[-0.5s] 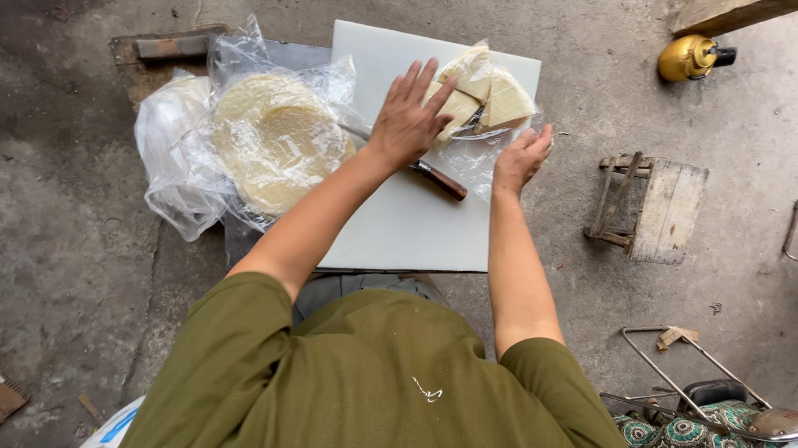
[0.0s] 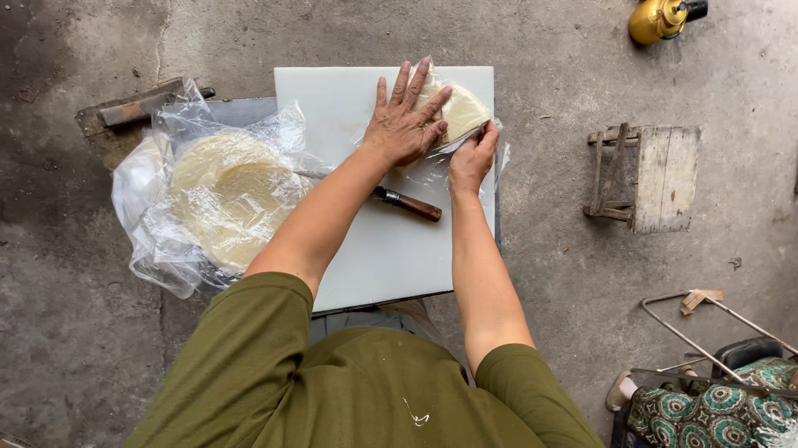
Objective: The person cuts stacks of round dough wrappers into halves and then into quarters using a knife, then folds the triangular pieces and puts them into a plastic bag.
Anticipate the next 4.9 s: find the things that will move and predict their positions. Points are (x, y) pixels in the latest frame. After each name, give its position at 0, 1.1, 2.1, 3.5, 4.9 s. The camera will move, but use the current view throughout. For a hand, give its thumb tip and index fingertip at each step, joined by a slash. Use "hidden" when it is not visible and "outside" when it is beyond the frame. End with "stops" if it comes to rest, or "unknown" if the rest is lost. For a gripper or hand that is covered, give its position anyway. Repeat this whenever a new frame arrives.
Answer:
stack of quarter-cut dough wrappers: (464, 112) (467, 120) (452, 99) (434, 113) (434, 113)
small clear plastic bag: (459, 142) (448, 157) (436, 155) (413, 143) (413, 143)
large clear plastic wrapping: (224, 187) (224, 187) (224, 187) (224, 187) (223, 207)
left hand: (446, 125)/(449, 89) (446, 143)/(438, 116) (448, 118)/(454, 111) (248, 236)/(180, 237) (252, 274)/(217, 274)
right hand: (473, 131)/(488, 118) (472, 129)/(489, 110) (460, 142)/(460, 136) (344, 237)/(341, 212) (323, 182)/(340, 143)

